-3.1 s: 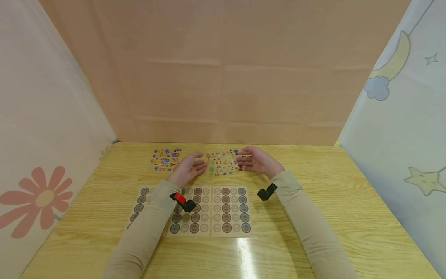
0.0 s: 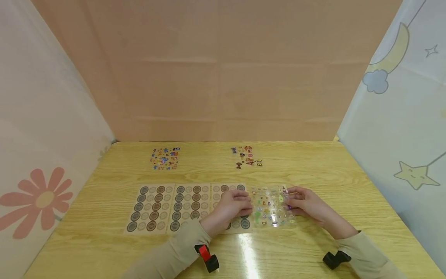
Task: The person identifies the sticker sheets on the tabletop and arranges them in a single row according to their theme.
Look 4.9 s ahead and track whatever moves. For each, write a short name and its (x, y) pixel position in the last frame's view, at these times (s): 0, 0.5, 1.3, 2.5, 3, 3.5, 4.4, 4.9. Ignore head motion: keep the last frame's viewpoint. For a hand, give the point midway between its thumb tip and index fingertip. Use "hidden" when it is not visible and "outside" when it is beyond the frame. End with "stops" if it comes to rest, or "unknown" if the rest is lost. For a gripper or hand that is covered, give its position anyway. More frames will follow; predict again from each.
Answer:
left hand: (254, 201) (255, 203) (255, 204) (252, 195) (242, 165) (235, 150) (229, 149) (231, 151)
right hand: (291, 198) (293, 196) (295, 199) (297, 191) (289, 170) (281, 153) (273, 146) (268, 149)

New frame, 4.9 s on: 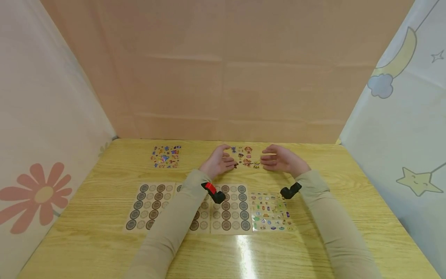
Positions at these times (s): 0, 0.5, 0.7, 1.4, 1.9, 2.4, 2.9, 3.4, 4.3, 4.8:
clear sticker sheet with red and brown cartoon characters: (245, 157) (244, 157) (244, 157) (246, 160) (250, 157) (263, 163) (279, 185) (292, 195) (309, 206) (309, 208)
left hand: (232, 151) (229, 151) (230, 151) (230, 153) (236, 156) (250, 170) (267, 186) (276, 192) (291, 199) (291, 199)
right hand: (270, 150) (271, 150) (271, 149) (264, 156) (266, 154) (281, 163) (299, 182) (314, 190) (335, 196) (334, 198)

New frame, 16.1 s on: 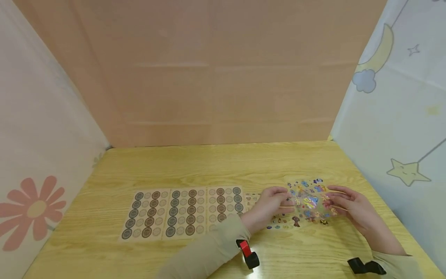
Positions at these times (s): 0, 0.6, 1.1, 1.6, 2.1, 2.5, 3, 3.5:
shiny sticker sheet with blue and orange stickers: (309, 199) (331, 203) (335, 203) (341, 204) (342, 205) stops
left hand: (294, 194) (314, 194) (314, 189) (320, 189) (323, 191) (324, 191) (325, 193) (327, 194)
right hand: (336, 193) (359, 193) (369, 194) (377, 195) (376, 194) (375, 194) (378, 196) (380, 196)

